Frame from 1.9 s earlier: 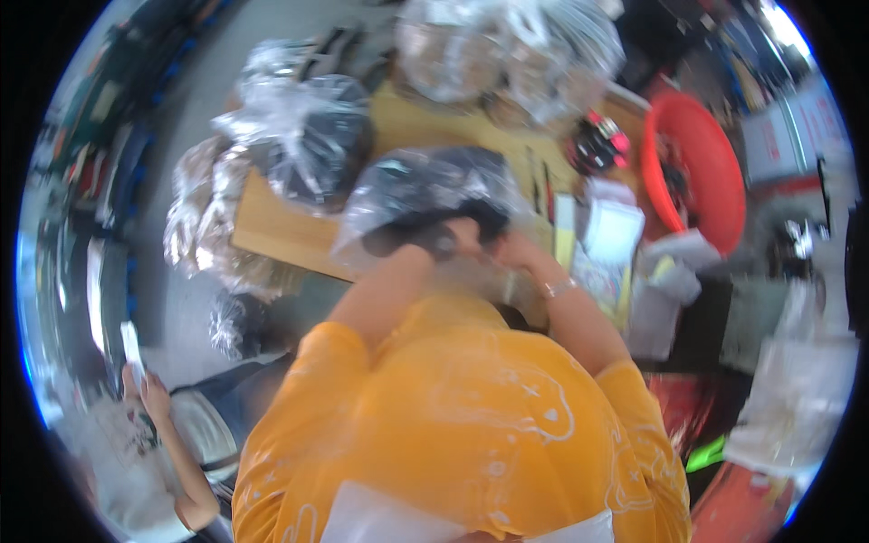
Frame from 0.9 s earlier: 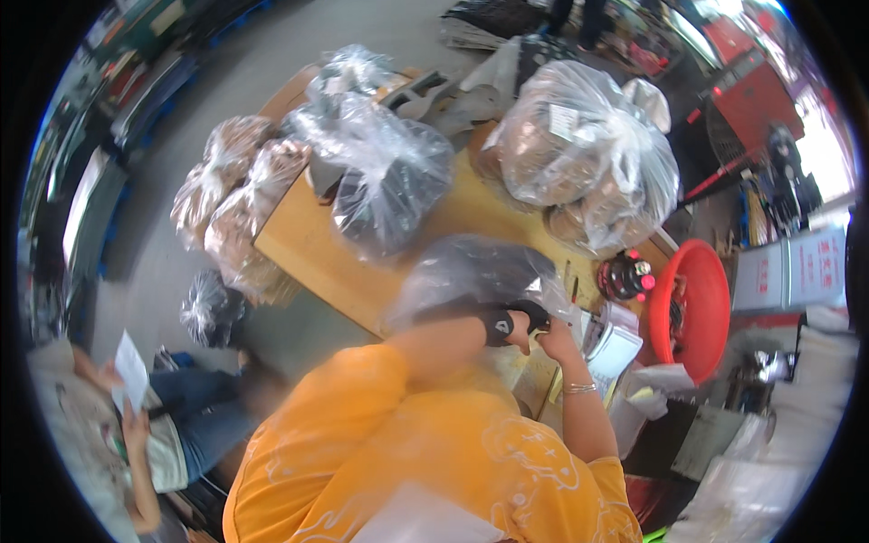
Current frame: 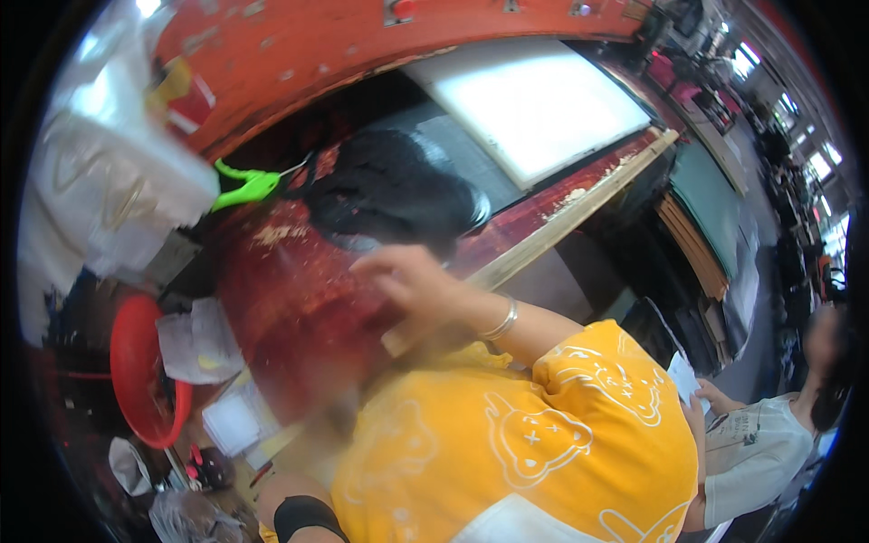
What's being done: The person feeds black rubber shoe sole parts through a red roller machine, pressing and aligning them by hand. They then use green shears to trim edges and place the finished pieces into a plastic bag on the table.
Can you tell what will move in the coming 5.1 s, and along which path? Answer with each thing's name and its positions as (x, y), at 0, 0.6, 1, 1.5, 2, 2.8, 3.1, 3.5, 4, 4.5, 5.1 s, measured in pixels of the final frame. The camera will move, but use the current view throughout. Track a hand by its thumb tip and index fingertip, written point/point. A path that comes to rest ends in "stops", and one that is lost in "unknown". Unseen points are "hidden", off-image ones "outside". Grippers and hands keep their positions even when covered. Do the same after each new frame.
stack of black sole pieces with cutouts: (387, 190) (387, 190) (406, 198) (413, 195) (408, 166) (243, 230) (235, 227) (276, 324) (266, 321) (264, 330) (157, 296)
green air blow gun: (247, 186) (247, 186) (247, 186) (247, 186) (247, 186) (247, 186) (224, 178) (229, 202) (184, 255) (206, 259) (214, 110)
right hand: (375, 280)/(357, 271) (437, 156)/(445, 133) (407, 149)/(420, 131) (384, 161)/(401, 134) (399, 146)/(400, 118) (290, 178)/(271, 142) (260, 198)/(233, 168) (250, 206)/(233, 192) (179, 316)/(184, 301) (204, 298)/(208, 292) (205, 111)/(205, 107)

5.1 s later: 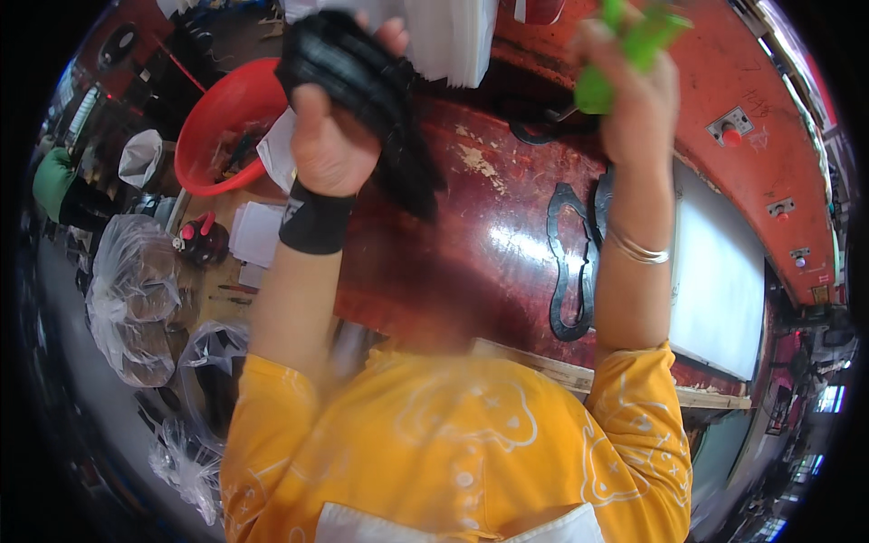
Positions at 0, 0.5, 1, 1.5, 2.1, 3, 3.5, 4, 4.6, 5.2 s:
stack of black sole pieces with cutouts: (364, 109) hidden hidden hidden (434, 255) (430, 244) (416, 282) (438, 239) (483, 249) (445, 269)
green air blow gun: (622, 57) (564, 141) (352, 150) (343, 122) (452, 139) (746, 95) (455, 109) (474, 103) stops
right hand: (597, 37)/(584, 27) (479, 173)/(482, 158) (314, 209)/(323, 189) (301, 126)/(316, 120) (420, 158)/(413, 158) unknown

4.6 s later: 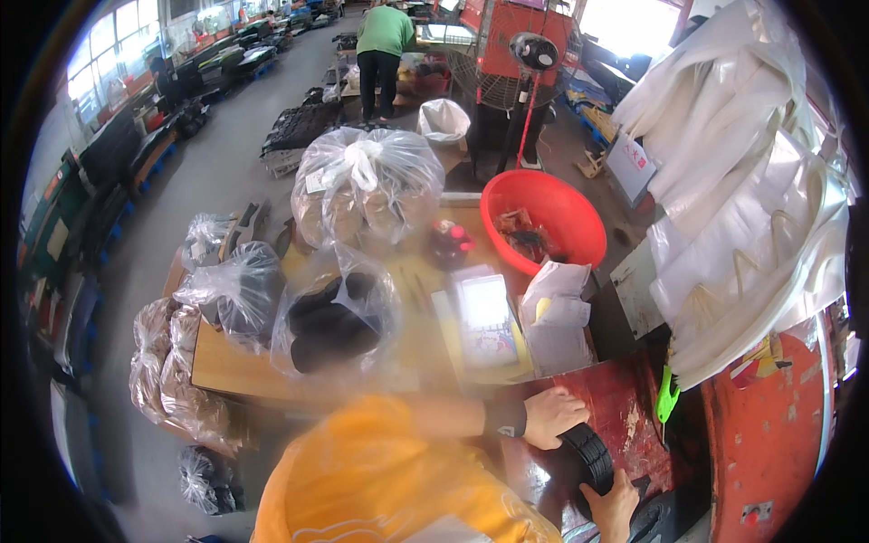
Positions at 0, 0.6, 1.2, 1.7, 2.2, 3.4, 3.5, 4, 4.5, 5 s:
stack of black sole pieces with cutouts: (587, 464) (563, 455) (312, 336) (318, 302) (315, 296) (323, 293) (322, 292) (319, 293) (320, 297) (315, 288)
left hand: (559, 438)/(577, 423) (547, 427)/(555, 414) (299, 322)/(314, 326) (307, 327)/(324, 327) (300, 311)/(301, 303) (295, 312)/(296, 313) (296, 314)/(297, 308) (296, 315)/(294, 295) stops
right hand: (585, 492)/(616, 472) (569, 474)/(586, 440) (321, 371)/(328, 363) (346, 308)/(364, 305) (357, 305)/(363, 308) (361, 283)/(358, 281) (358, 278)/(355, 275) (354, 272)/(353, 268) (360, 274)/(358, 269) (352, 280)/(346, 264)

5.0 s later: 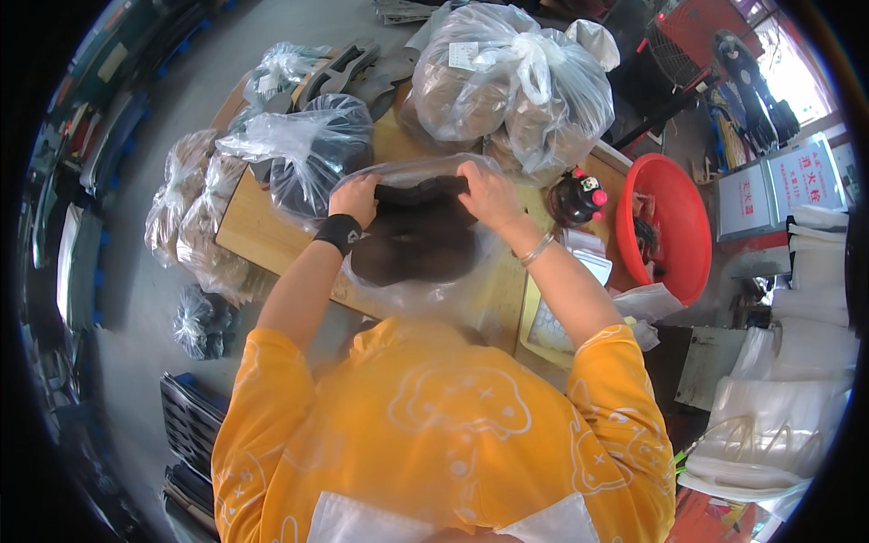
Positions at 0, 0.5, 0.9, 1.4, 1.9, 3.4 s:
stack of black sole pieces with cutouts: (418, 198) (418, 209) (418, 209) (418, 209) (424, 206) (421, 223)
left hand: (372, 201)/(378, 182) (378, 258)/(372, 240) (374, 248)/(364, 233) (376, 260)/(345, 232) (388, 205)/(392, 187) (380, 248)/(385, 229)
right hand: (461, 194)/(463, 174) (458, 249)/(466, 230) (475, 265)/(482, 229) (523, 261)/(525, 254) (461, 204)/(460, 192) (469, 241)/(472, 228)

